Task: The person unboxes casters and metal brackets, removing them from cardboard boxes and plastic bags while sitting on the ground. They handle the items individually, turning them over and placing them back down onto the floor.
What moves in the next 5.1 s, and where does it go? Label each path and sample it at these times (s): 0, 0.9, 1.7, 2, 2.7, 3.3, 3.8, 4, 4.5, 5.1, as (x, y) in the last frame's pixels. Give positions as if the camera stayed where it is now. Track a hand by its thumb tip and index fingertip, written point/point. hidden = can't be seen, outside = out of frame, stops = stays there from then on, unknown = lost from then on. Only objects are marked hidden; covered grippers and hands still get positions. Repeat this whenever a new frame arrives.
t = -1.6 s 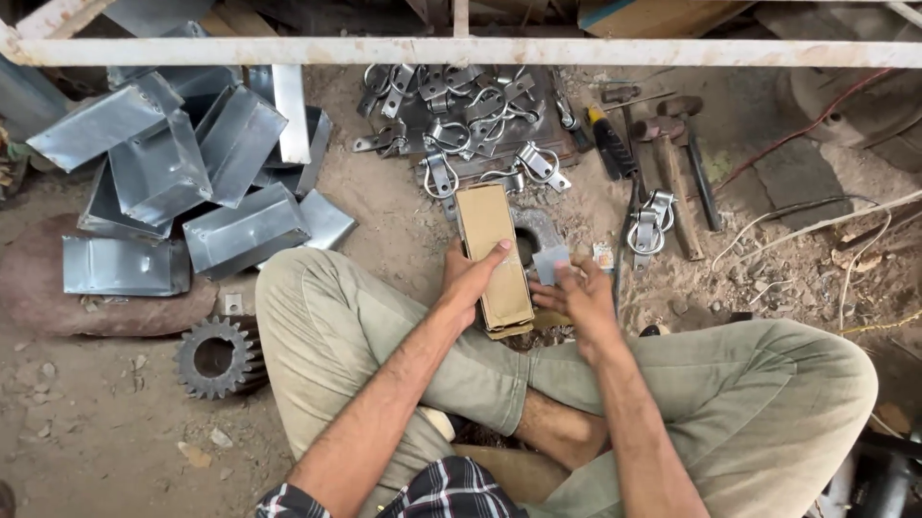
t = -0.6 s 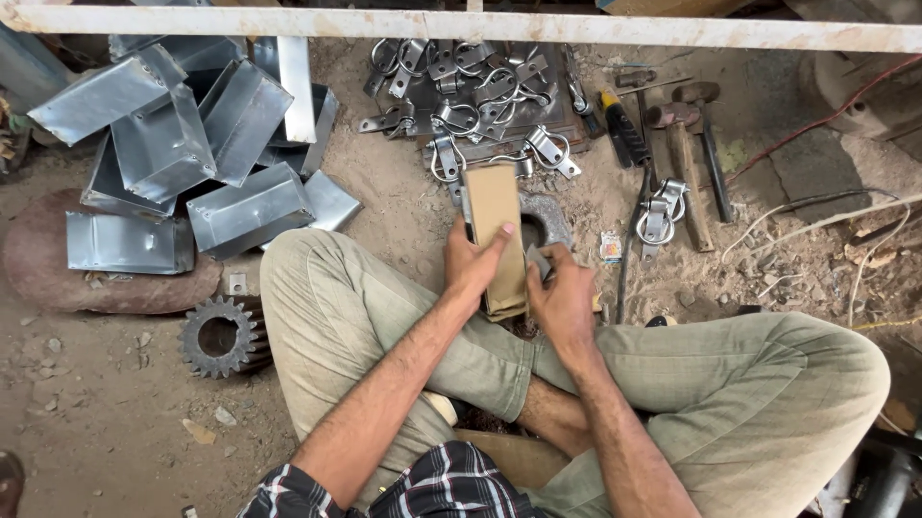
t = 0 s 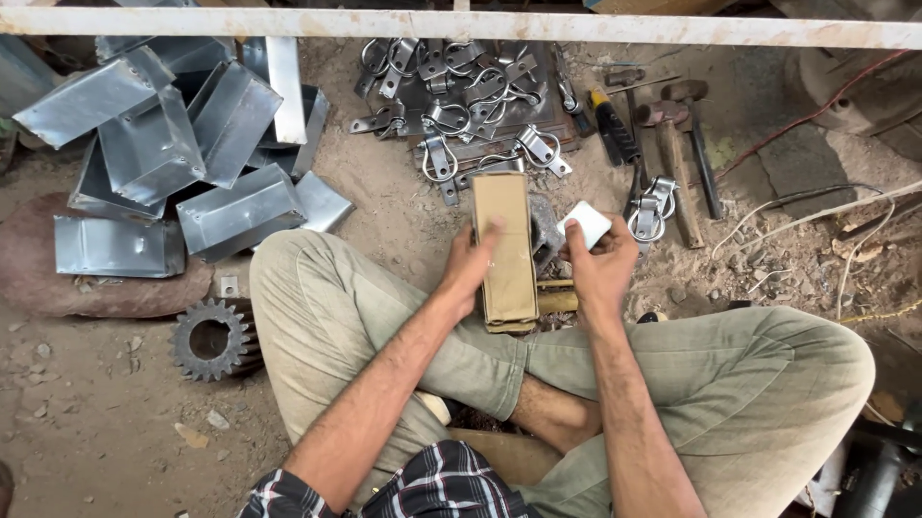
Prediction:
brown cardboard box tray: (504, 249) (501, 219) (498, 223) (508, 233) (514, 238) (547, 239) (527, 241) (520, 243) (525, 224) (546, 241)
black printed cardboard box lid: (507, 325) (470, 203) (464, 205) (472, 208) (491, 216) (486, 223) (502, 241) (499, 246) (525, 227) (564, 234)
small square metal plate: (585, 224) (513, 245) (507, 265) (520, 240) (629, 248) stops
clear plastic bag: hidden hidden hidden hidden hidden (553, 238) (538, 233) (522, 238) (524, 224) (532, 227)
shiny metal ring bracket: hidden hidden hidden hidden hidden (551, 245) (535, 250) (521, 259) (523, 255) (526, 248)
left hand: (504, 225)/(492, 214) (480, 207)/(477, 202) (476, 207)/(480, 199) (480, 209)/(496, 207) (509, 194)/(501, 194) (468, 188)/(468, 187) (500, 225)/(473, 204) (495, 232)/(486, 209) (498, 231)/(498, 215) (488, 200)/(501, 212)
right hand: (571, 222)/(578, 220) (505, 246)/(506, 239) (498, 265)/(500, 266) (518, 239)/(522, 237) (528, 236)/(527, 223) (576, 223)/(542, 230) (538, 234)/(568, 212) (541, 247)/(552, 211) (499, 292)/(514, 227) (525, 240)/(526, 200)

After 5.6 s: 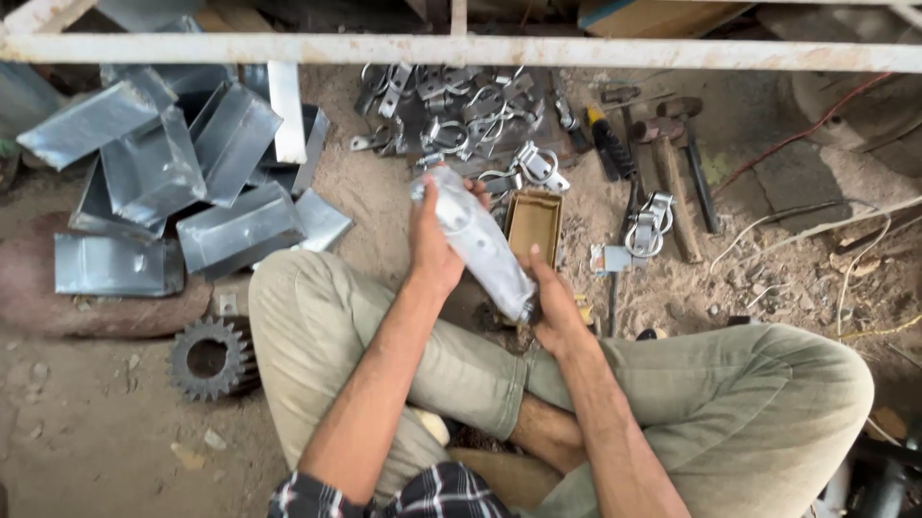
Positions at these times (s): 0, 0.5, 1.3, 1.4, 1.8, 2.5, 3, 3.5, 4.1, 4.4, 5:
brown cardboard box tray: (532, 242) (532, 242) (532, 242) (532, 242) (532, 242) (532, 242) (511, 241) (501, 252) (503, 248) stops
black printed cardboard box lid: (533, 242) (533, 242) (533, 242) (533, 242) (533, 242) (533, 242) (512, 240) (501, 255) (507, 251) (506, 251) (528, 246)
clear plastic bag: (474, 242) (448, 252) (503, 144) (448, 172) (463, 266) (515, 258) (512, 254) (504, 257) (498, 258) stops
shiny metal ring bracket: (493, 268) (455, 260) (539, 295) (547, 289) hidden hidden hidden hidden hidden hidden hidden
left hand: (427, 182)/(446, 169) (386, 202)/(418, 190) (453, 89)/(511, 122) (403, 123)/(442, 144) (448, 238)/(441, 210) (512, 267)/(522, 252) (506, 264)/(496, 234) (501, 269)/(496, 251) (495, 254)/(475, 237) (491, 254)/(473, 239) (483, 253)/(474, 246)
right hand: (534, 251)/(509, 258) (625, 213)/(596, 194) (559, 247)/(548, 243) (567, 262)/(556, 258) (686, 218)/(623, 192) (535, 268)/(527, 248) (520, 281)/(538, 259) (524, 268)/(529, 250) (523, 265)/(530, 243) (520, 264)/(530, 246) (549, 244)/(519, 255)

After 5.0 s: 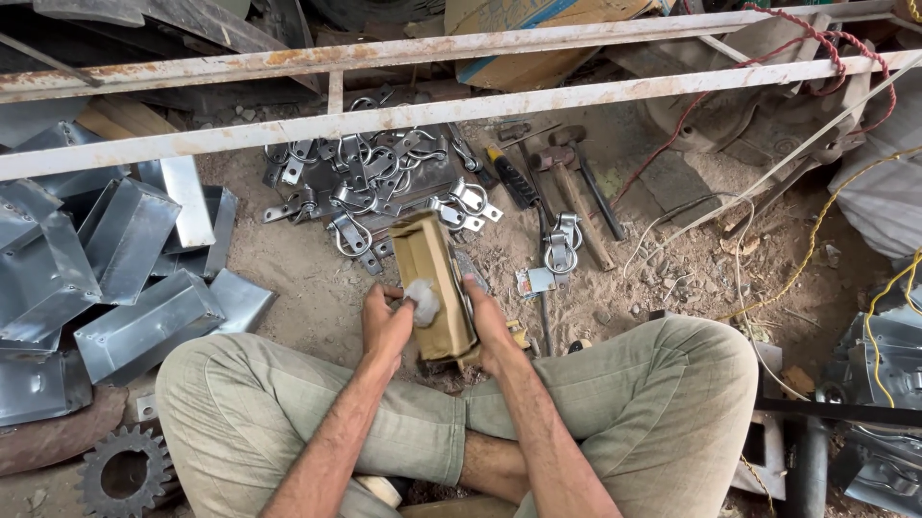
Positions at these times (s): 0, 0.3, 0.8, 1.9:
brown cardboard box tray: (432, 288) (413, 283) (386, 263) hidden
black printed cardboard box lid: (452, 285) (441, 276) (419, 266) (487, 258)
clear plastic bag: (422, 301) (403, 284) hidden hidden
left hand: (412, 299)/(403, 294) (393, 283)/(389, 280) (402, 280)/(388, 261) (345, 281)/(379, 278)
right hand: (471, 279)/(449, 293) (449, 286)/(432, 294) (420, 307)/(449, 256) (540, 281)/(537, 273)

